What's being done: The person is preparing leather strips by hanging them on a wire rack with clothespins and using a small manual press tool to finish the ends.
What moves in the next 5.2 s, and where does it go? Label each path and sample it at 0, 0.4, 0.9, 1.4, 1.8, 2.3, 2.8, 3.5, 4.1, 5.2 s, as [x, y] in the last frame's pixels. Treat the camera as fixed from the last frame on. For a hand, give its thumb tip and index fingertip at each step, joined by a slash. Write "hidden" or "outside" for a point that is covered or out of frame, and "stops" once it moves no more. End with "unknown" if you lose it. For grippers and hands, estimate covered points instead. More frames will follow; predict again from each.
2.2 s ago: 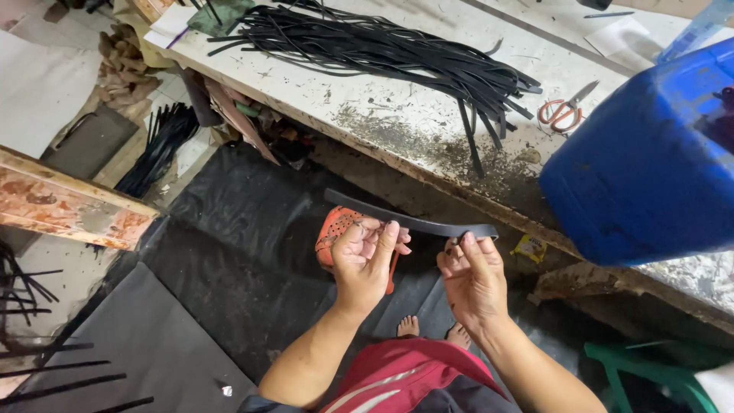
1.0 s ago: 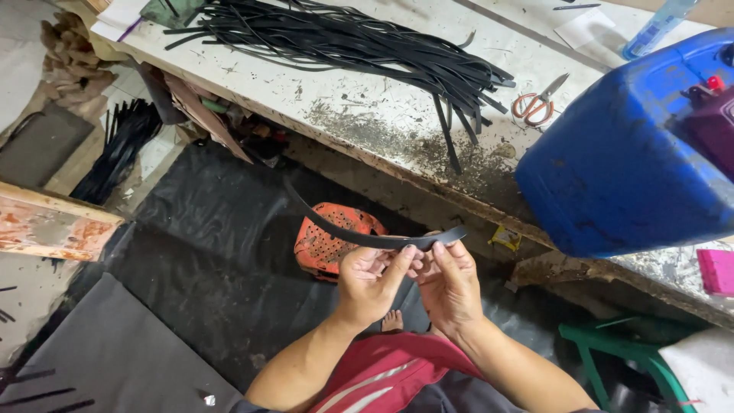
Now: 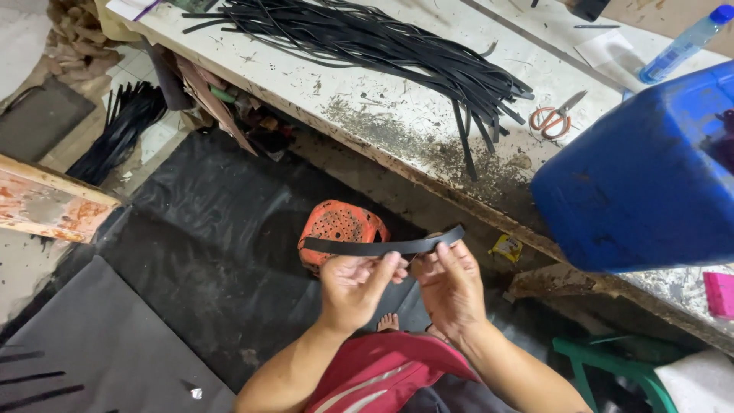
black leather strip: [350, 249] [334, 255] [324, 258] [316, 265] [307, 265] [298, 264] [320, 250] [300, 247] [244, 202] [192, 91]
left hand: [398, 260]/[399, 259] [376, 262]/[376, 263] [369, 267]/[369, 267] [340, 271]/[343, 273] [326, 273]/[329, 273] [314, 271]/[315, 270] [261, 286]/[269, 288] [247, 276]/[244, 277] [239, 210]/[240, 222] [169, 102]/[171, 110]
right hand: [441, 247]/[438, 244] [438, 244]/[436, 238] [414, 252]/[411, 243] [418, 241]/[415, 237] [407, 236]/[408, 236] [403, 230]/[404, 230] [464, 186]/[474, 189] [411, 191]/[422, 198] [347, 153]/[359, 155] [268, 29]/[281, 35]

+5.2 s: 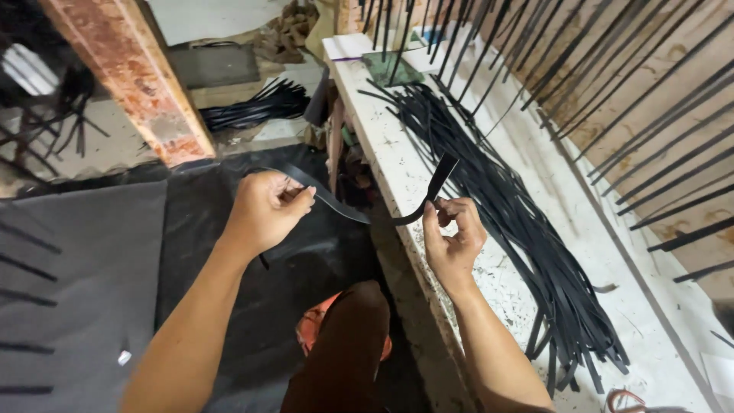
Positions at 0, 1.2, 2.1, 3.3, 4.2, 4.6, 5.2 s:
black leather strip: [333, 203] outside hidden hidden hidden hidden hidden
left hand: [308, 196]/[304, 202] [362, 52]/[362, 64] unknown
right hand: [431, 202]/[439, 214] outside unknown

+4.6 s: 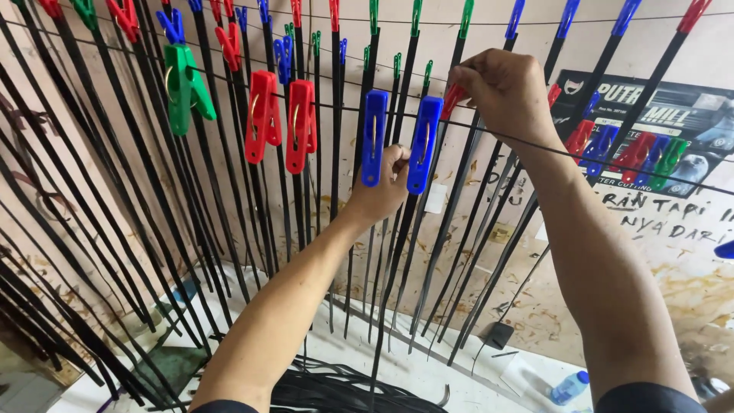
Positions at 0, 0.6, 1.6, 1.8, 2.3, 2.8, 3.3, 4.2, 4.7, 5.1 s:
black leather strip: [392, 270] [393, 279] [353, 282] [344, 284] [331, 292] [325, 290] [311, 309] [311, 309] [311, 309] hidden
small red clothespin: [452, 99] [448, 103] [382, 90] [368, 83] [352, 81] [349, 77] hidden hidden hidden hidden
left hand: [416, 164]/[422, 171] [426, 161]/[416, 176] [359, 233]/[364, 210] [352, 242]/[354, 218] [346, 256]/[348, 227] [336, 258]/[339, 235] [343, 340]/[347, 315] outside outside outside
right hand: [452, 72]/[459, 81] [442, 80]/[446, 86] [380, 63]/[383, 76] [362, 60]/[362, 60] [349, 52]/[353, 61] [395, 71]/[368, 52] [384, 276]/[384, 281] outside outside outside

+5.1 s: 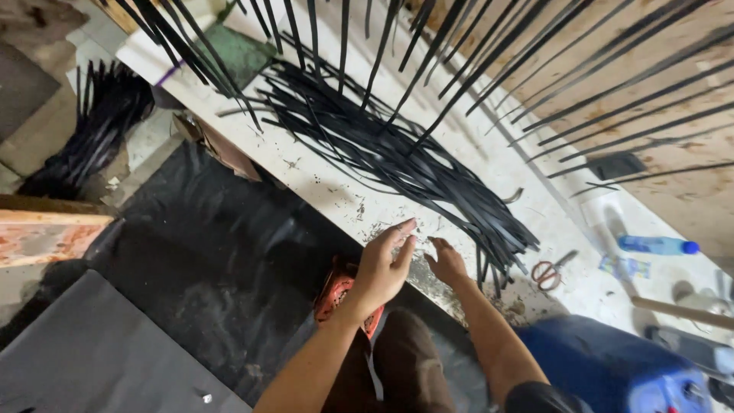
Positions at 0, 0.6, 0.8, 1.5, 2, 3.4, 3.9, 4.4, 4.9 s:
black leather strip: hidden hidden hidden hidden [417, 194] [465, 324] [500, 371] outside outside
left hand: [416, 239]/[417, 221] [424, 243]/[426, 231] [455, 281]/[456, 268] [481, 347]/[480, 333] [475, 330]/[472, 317] [542, 386]/[553, 384] outside outside outside
right hand: [426, 255]/[429, 237] [410, 246]/[410, 237] [425, 260]/[426, 254] [478, 262]/[484, 253] [466, 230]/[467, 214] [566, 380]/[557, 374] outside outside outside

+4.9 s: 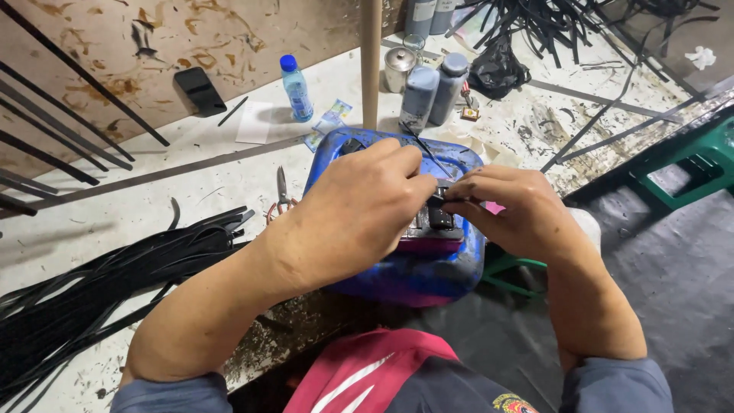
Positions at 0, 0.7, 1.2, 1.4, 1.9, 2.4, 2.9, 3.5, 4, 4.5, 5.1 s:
black leather strip: [275, 325] [264, 315] [242, 310] [241, 306] [311, 178] [264, 277] [265, 253] [282, 260] [346, 195] [359, 182] [341, 193]
left hand: [397, 198]/[407, 203] [391, 203]/[393, 192] [366, 203]/[368, 197] [374, 198]/[370, 195] [427, 180]/[426, 186] [377, 167]/[366, 160] [340, 166]/[349, 163] [366, 179]/[375, 177] [362, 179]/[366, 174] [383, 187]/[398, 165] [387, 200]/[386, 175]
right hand: [446, 210]/[449, 204] [420, 259]/[412, 151] [397, 243]/[400, 162] [415, 254]/[402, 145] [444, 185]/[454, 196] [417, 247]/[425, 162] [406, 249]/[410, 165] [418, 246]/[422, 159] [418, 250]/[423, 152] [466, 200]/[473, 152] [489, 175]/[497, 162]

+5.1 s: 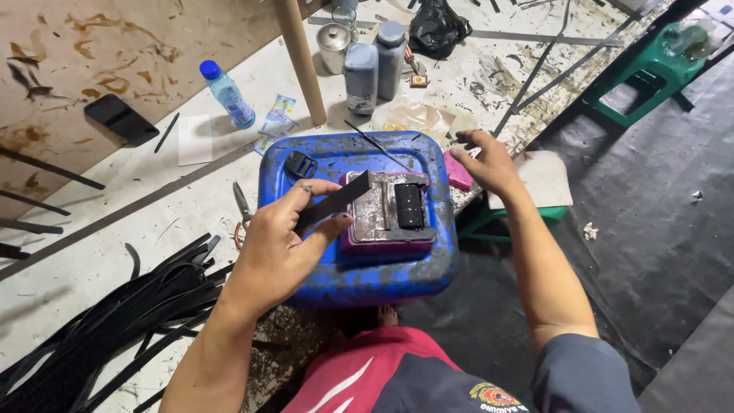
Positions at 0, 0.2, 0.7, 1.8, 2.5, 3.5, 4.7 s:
black leather strip: [296, 227] [311, 209] [309, 198] [217, 335] [235, 280] [262, 200] [238, 277]
pink plastic box: [458, 172] [458, 166] [454, 164] [150, 322] [194, 251] [269, 256] [259, 238]
purple roller press tool: [389, 213] [389, 213] [389, 213] [389, 213] [390, 200] [400, 193] [382, 202]
left hand: [346, 222]/[340, 195] [338, 198]/[344, 180] [331, 179]/[334, 180] [237, 255]/[280, 184] [292, 242]/[257, 201] [355, 206]/[350, 156] [323, 251]/[320, 162]
right hand: [451, 151]/[456, 135] [450, 169]/[460, 151] [446, 185]/[458, 157] [343, 227]/[260, 249] [391, 247]/[347, 155] [399, 246]/[376, 125] [384, 255]/[357, 132]

